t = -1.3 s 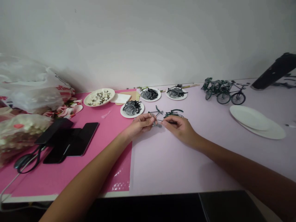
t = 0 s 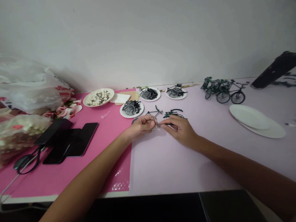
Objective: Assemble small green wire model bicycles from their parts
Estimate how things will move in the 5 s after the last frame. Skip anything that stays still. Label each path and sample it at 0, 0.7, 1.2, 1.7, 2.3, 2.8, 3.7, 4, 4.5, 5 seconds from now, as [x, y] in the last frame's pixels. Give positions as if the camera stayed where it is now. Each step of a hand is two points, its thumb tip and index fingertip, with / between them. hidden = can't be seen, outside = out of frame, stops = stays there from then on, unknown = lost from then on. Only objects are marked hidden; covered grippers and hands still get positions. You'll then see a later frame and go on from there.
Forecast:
left hand: [157, 124]/[155, 125] [157, 124]/[155, 124] [156, 126]/[152, 126] [158, 131]/[153, 127] [158, 129]/[154, 126] [159, 127]/[153, 126] [156, 125]/[154, 127] [157, 125]/[154, 127] [157, 123]/[154, 124] [159, 120]/[157, 120]
right hand: [162, 126]/[159, 126] [164, 127]/[165, 126] [162, 127]/[164, 129] [162, 125]/[168, 133] [162, 124]/[166, 135] [163, 128]/[159, 127] [161, 124]/[162, 134] [161, 123]/[161, 134] [160, 123]/[158, 131] [163, 123]/[162, 128]

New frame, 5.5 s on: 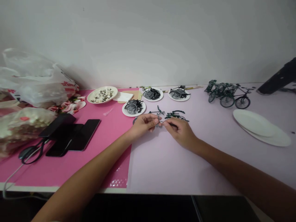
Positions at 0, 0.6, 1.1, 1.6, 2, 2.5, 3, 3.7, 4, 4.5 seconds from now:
left hand: [162, 121]/[160, 121] [160, 120]/[159, 125] [161, 121]/[159, 125] [160, 122]/[158, 125] [160, 122]/[156, 125] [160, 123]/[154, 125] [162, 126]/[154, 126] [161, 123]/[155, 125] [161, 124]/[155, 124] [163, 126]/[156, 126]
right hand: [164, 123]/[163, 128] [165, 124]/[161, 120] [165, 123]/[160, 120] [165, 124]/[160, 121] [165, 125]/[168, 123] [165, 124]/[167, 126] [164, 124]/[170, 129] [165, 126]/[168, 125] [165, 125]/[168, 127] [165, 122]/[173, 132]

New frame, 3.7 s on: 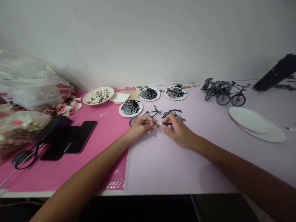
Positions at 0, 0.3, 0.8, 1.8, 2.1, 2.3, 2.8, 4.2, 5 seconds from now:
left hand: [157, 123]/[151, 125] [157, 124]/[151, 124] [159, 126]/[152, 126] [156, 121]/[154, 123] [156, 123]/[154, 124] [157, 124]/[154, 126] [156, 125]/[156, 127] [159, 127]/[155, 131] [157, 122]/[155, 131]
right hand: [161, 125]/[164, 124] [162, 125]/[165, 126] [162, 122]/[169, 132] [169, 117]/[168, 123] [173, 124]/[171, 128] [160, 128]/[169, 128] [155, 135]/[158, 120] [156, 134]/[159, 124] [160, 126]/[161, 125]

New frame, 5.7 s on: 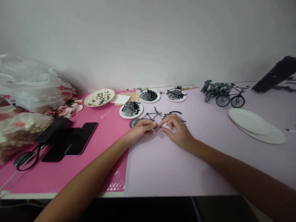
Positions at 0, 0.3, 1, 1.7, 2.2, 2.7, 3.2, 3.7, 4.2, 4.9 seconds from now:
left hand: [159, 123]/[156, 133] [157, 122]/[158, 132] [157, 128]/[158, 129] [156, 127]/[158, 129] [155, 123]/[160, 126] [157, 125]/[158, 129] [157, 125]/[158, 129] [155, 123]/[157, 127] [157, 124]/[155, 131] [158, 127]/[158, 130]
right hand: [162, 127]/[163, 128] [162, 127]/[165, 129] [161, 128]/[162, 128] [161, 127]/[163, 128] [163, 126]/[168, 130] [166, 125]/[175, 130] [168, 125]/[175, 129] [163, 125]/[168, 129] [161, 127]/[161, 125] [162, 128]/[167, 131]

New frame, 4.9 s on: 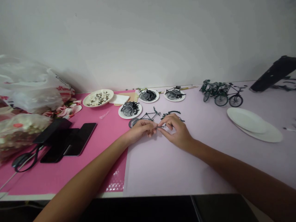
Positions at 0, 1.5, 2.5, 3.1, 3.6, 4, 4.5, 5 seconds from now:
green wire model bicycle frame: [151, 115] [152, 117] [152, 119] [151, 115] [155, 119] stops
small metal bicycle handlebar part: [158, 126] [162, 116] stops
left hand: [157, 127]/[157, 130] [152, 122]/[153, 117] [149, 122]/[149, 116] [149, 123]/[147, 118] [150, 121]/[150, 122] [149, 120]/[149, 120] [149, 120]/[150, 121] [148, 120]/[152, 122]
right hand: [161, 127]/[166, 131] [166, 120]/[176, 122] [164, 122]/[174, 125] [166, 119]/[175, 123] [165, 116]/[177, 117] stops

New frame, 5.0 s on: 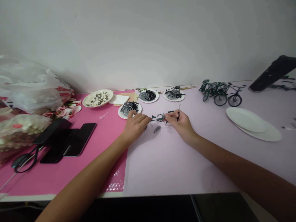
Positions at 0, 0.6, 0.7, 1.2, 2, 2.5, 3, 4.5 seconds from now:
green wire model bicycle frame: [156, 119] [156, 122] [156, 121] [156, 121] [155, 118] [156, 120] [160, 122] [162, 126]
left hand: [148, 120]/[151, 122] [157, 127]/[156, 123] [155, 124]/[155, 123] [156, 123]/[157, 122] [151, 116]/[153, 120] [153, 115]/[154, 122] [158, 118]/[157, 125] [162, 120]/[157, 130]
right hand: [165, 114]/[177, 117] [163, 117]/[176, 119] [163, 117]/[176, 118] [165, 115]/[177, 118] [164, 118]/[176, 119] [165, 119]/[176, 119] [166, 119]/[179, 118] [164, 127]/[176, 120]

